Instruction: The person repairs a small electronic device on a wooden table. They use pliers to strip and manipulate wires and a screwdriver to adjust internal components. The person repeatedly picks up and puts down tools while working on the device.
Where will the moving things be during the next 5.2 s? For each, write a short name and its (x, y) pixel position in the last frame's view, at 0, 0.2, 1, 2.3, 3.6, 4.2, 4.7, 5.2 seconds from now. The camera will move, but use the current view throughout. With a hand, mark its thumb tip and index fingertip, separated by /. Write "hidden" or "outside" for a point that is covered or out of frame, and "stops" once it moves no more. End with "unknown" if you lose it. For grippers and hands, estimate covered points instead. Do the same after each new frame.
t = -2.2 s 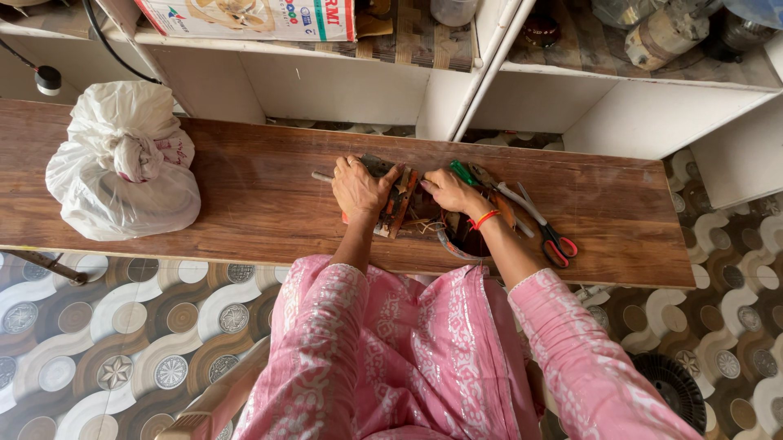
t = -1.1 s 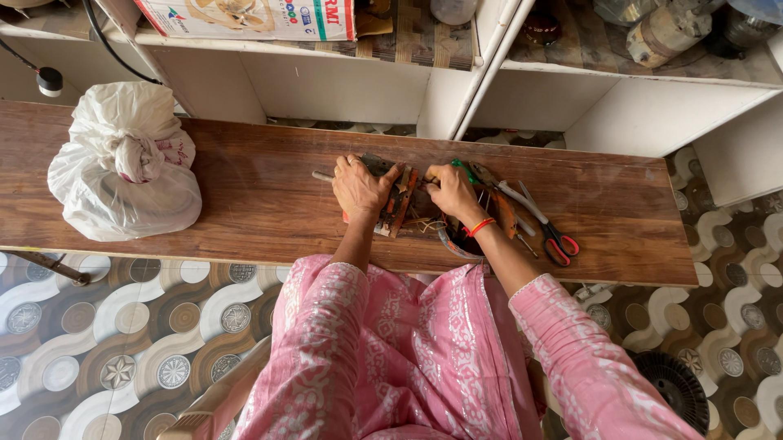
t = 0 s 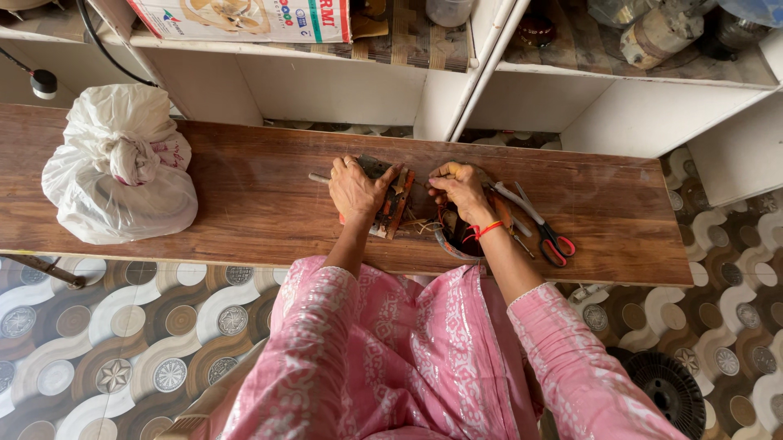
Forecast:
left hand: (399, 169)/(354, 170) (369, 146)/(350, 165) (356, 157)/(351, 163) (353, 152)/(346, 162) (403, 163)/(361, 159) (403, 162)/(363, 157) (402, 163)/(362, 156) (409, 167)/(363, 156)
right hand: (432, 181)/(432, 178) (427, 182)/(429, 182) (420, 180)/(421, 184) (423, 184)/(421, 184) (497, 206)/(489, 209) (486, 214)/(484, 218) (469, 199)/(471, 196) (432, 205)/(439, 190)

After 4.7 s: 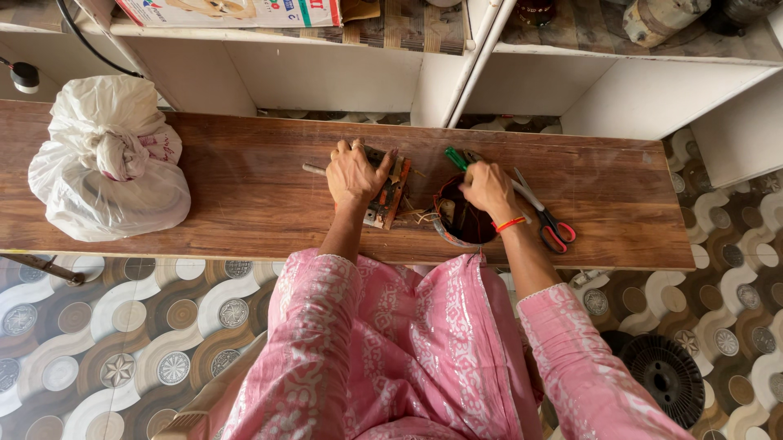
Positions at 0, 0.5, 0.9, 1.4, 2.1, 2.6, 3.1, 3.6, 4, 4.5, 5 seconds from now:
left hand: (396, 152)/(355, 146) (403, 156)/(356, 146) (381, 146)/(340, 135) (368, 161)/(345, 183) (367, 169)/(353, 171) (366, 186)/(368, 197) (415, 201)/(351, 145) (418, 202)/(365, 156) (418, 204)/(365, 161) (418, 204)/(364, 161) (390, 165)/(371, 162)
right hand: (465, 188)/(468, 184) (428, 194)/(435, 179) (420, 144)/(430, 163) (387, 145)/(390, 151) (387, 152)/(402, 159) (381, 215)/(409, 157) (426, 179)/(424, 165) (422, 186)/(419, 182) (423, 192)/(424, 185) (435, 190)/(439, 185) (471, 192)/(474, 183)

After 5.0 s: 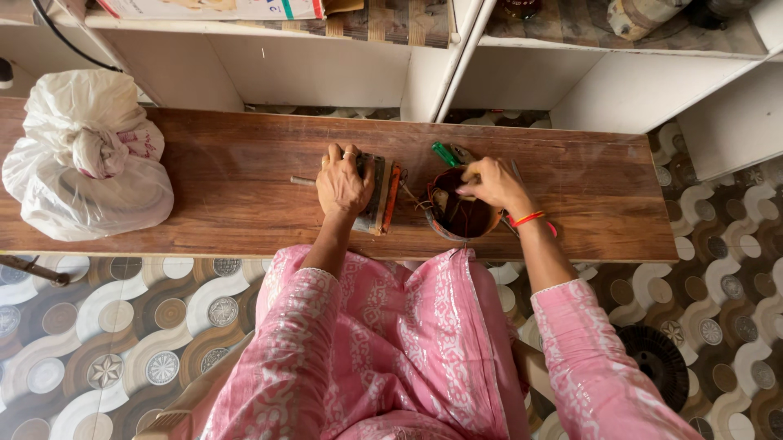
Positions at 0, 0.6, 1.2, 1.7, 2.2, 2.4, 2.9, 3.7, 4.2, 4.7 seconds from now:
white-handled pliers: (485, 171) (485, 171) (485, 171) (485, 173) (470, 181) (448, 195) (437, 196) (440, 199) (442, 197) (446, 181)
right hand: (456, 186)/(460, 176) (419, 169)/(426, 172) (496, 192)/(500, 181) (498, 201)/(501, 175) (516, 209)/(494, 210) (493, 218)/(466, 218) (483, 217)/(460, 217) (478, 222)/(475, 225) (475, 220)/(476, 222) (477, 183)/(486, 169)

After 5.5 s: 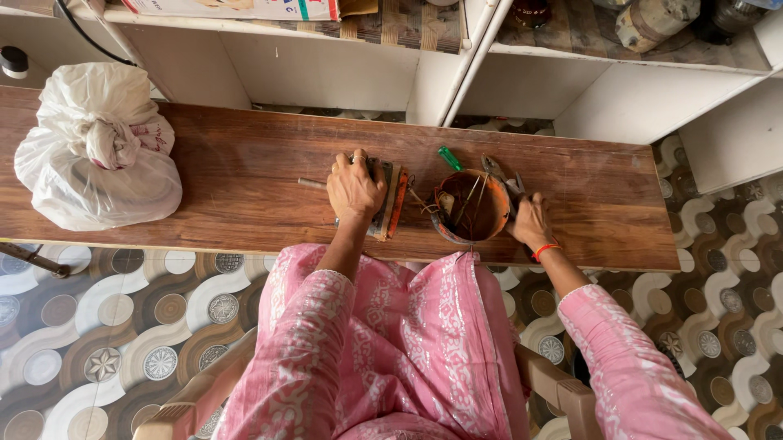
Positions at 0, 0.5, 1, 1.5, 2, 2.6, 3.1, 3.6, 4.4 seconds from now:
right hand: (510, 223)/(524, 204) (412, 176)/(417, 176) (411, 185)/(417, 187) (424, 189)/(417, 180) (426, 177)/(416, 173) stops

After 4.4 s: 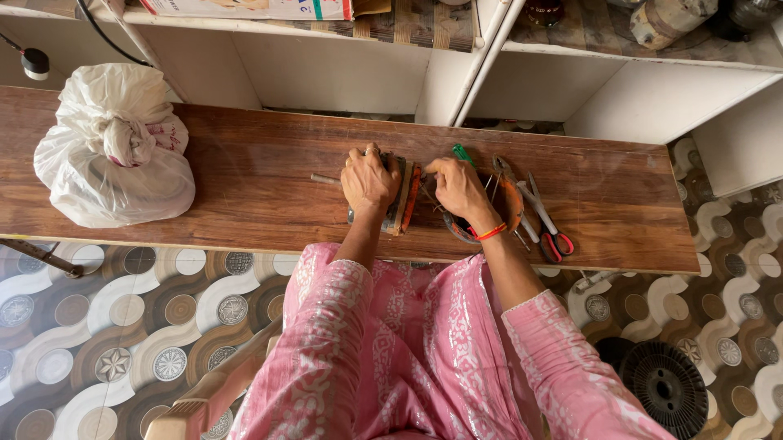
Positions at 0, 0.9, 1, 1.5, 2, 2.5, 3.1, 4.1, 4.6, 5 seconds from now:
right hand: (444, 177)/(431, 172) (436, 177)/(428, 173) (435, 173)/(436, 175) (424, 181)/(425, 179) (422, 176)/(423, 180) (421, 175)/(422, 177) (426, 173)/(426, 178) (422, 174)/(429, 172) (423, 174)/(424, 181) (429, 167)/(429, 179)

